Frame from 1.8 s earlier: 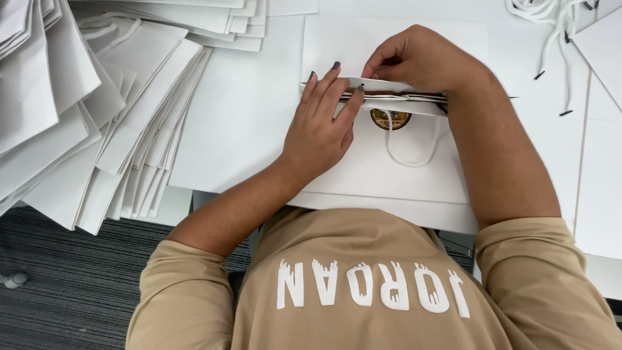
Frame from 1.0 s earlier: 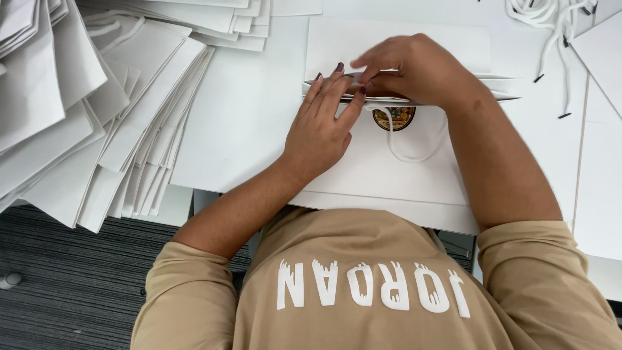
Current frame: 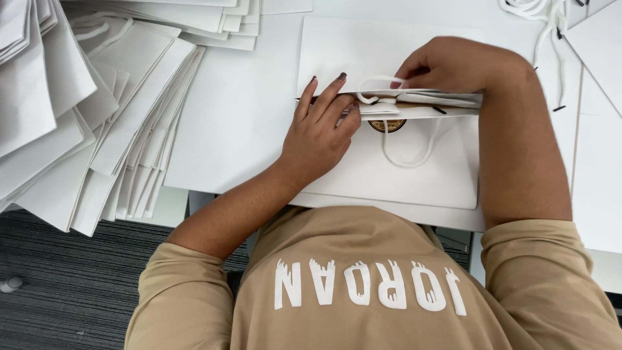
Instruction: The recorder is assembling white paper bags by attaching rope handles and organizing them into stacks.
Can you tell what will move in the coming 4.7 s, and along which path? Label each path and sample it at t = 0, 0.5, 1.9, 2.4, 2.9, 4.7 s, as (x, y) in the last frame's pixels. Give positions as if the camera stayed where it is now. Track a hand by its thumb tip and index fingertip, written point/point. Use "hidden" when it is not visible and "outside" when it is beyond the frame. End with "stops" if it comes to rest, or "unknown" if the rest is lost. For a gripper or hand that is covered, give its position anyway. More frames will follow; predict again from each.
white paper bag with round logo: (397, 131) (403, 118) (396, 82) (165, 92) outside outside
white rope handle: (379, 80) (464, 19) outside hidden hidden hidden
left hand: (347, 122)/(352, 115) (352, 117)/(361, 102) (290, 56)/(295, 27) outside outside outside
right hand: (406, 79)/(401, 73) outside unknown

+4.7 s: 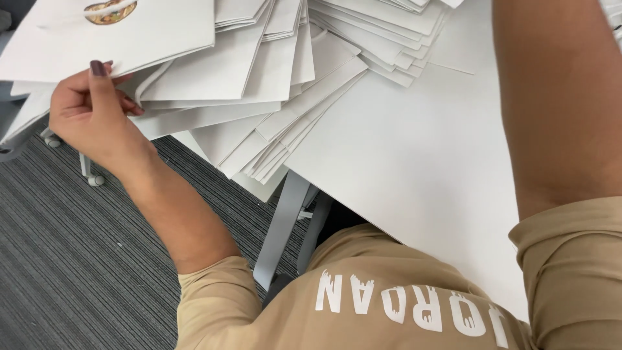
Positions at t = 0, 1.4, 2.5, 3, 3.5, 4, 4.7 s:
white rope handle: hidden hidden (555, 117) (423, 85) (357, 90) (371, 126) (405, 150)
left hand: (92, 64)/(106, 75) (429, 219)/(436, 200) (509, 107)/(511, 101) (369, 18)/(364, 12) (287, 41)/(287, 32) (488, 114)/(487, 112) (543, 132)/(551, 122)
right hand: (468, 4)/(462, 1) outside (529, 144)/(529, 115) (602, 127)/(603, 112) (521, 88)/(513, 82) (491, 141)/(502, 139) (541, 164)/(559, 138)

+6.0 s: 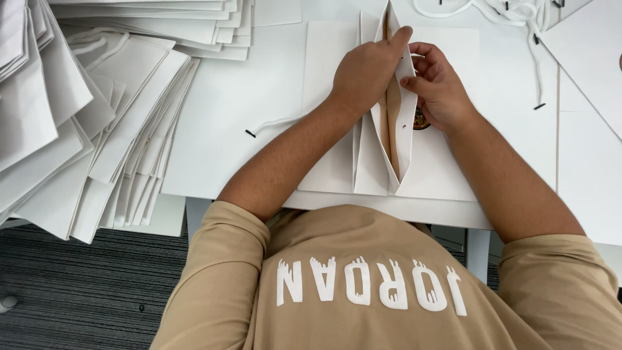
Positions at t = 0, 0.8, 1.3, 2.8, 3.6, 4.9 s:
white paper bag with round logo: (397, 117) (394, 122) (403, 111) (373, 99) (371, 99) (368, 104)
white rope handle: (292, 120) (290, 118) (452, 37) (378, 63) stops
left hand: (392, 57)/(404, 27) (396, 60)/(405, 39) (372, 74)/(385, 43) (345, 100)/(353, 94) (348, 109)/(348, 109) (365, 116)/(360, 117)
right hand: (404, 81)/(405, 48) (408, 57)/(406, 56) (528, 23)/(514, 20) (365, 113)/(367, 107) (364, 110)/(368, 103) (377, 107)/(370, 99)

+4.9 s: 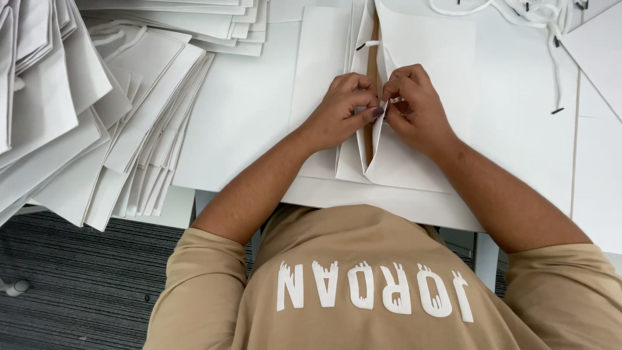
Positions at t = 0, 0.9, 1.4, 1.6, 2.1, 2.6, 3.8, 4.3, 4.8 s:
white paper bag with round logo: (384, 102) (379, 102) (383, 102) (379, 92) (380, 102) (382, 107) stops
white rope handle: (391, 60) (381, 99) (451, 62) (457, 53) (398, 88) (417, 120) (370, 148) stops
left hand: (380, 114)/(375, 116) (336, 64)/(338, 52) (336, 72)/(349, 74) (327, 65)/(342, 64) (354, 83)/(362, 70) (352, 78)/(360, 58) (373, 94)/(367, 80) (367, 96)/(364, 97) (369, 94)/(366, 95)
right hand: (392, 106)/(386, 98) (388, 116)/(391, 94) (480, 57)/(464, 58) (498, 42)/(487, 48) (410, 69)/(408, 27) (405, 90)/(398, 82) (423, 42)/(421, 37) outside unknown

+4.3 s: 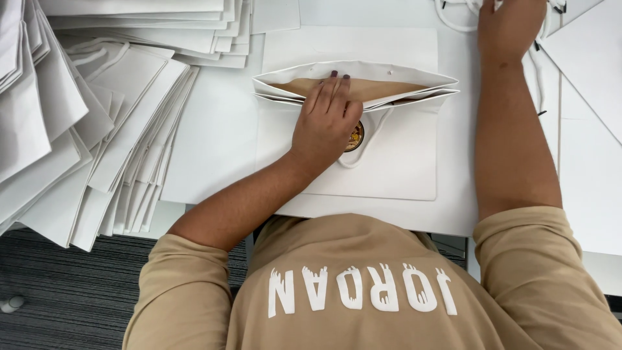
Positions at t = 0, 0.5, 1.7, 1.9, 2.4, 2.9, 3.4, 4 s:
white paper bag with round logo: (364, 122) (363, 122) (364, 128) (365, 128) (366, 129) (366, 128) (368, 136) (366, 138)
white rope handle: (355, 162) (354, 163) (356, 169) (356, 169) (355, 170) (357, 172) (358, 180) (358, 180)
white rope handle: hidden hidden (431, 127) (438, 137) (403, 86) (426, 122) (417, 135) (418, 136)
left hand: (349, 109)/(346, 110) (351, 107)/(348, 108) (351, 110)/(348, 109) (351, 110)/(348, 110) (351, 110)/(348, 112) (353, 117)/(349, 119) (358, 121)/(352, 123) (357, 122)/(353, 125)

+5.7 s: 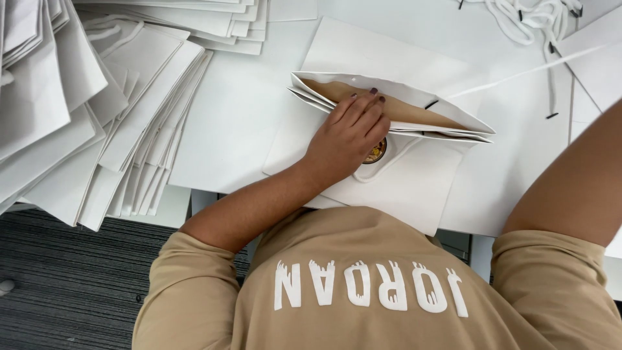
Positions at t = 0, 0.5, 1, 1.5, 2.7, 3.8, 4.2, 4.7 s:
white rope handle: hidden (417, 85) (381, 81) (380, 82) (353, 96) (338, 90) (337, 92) (442, 31)

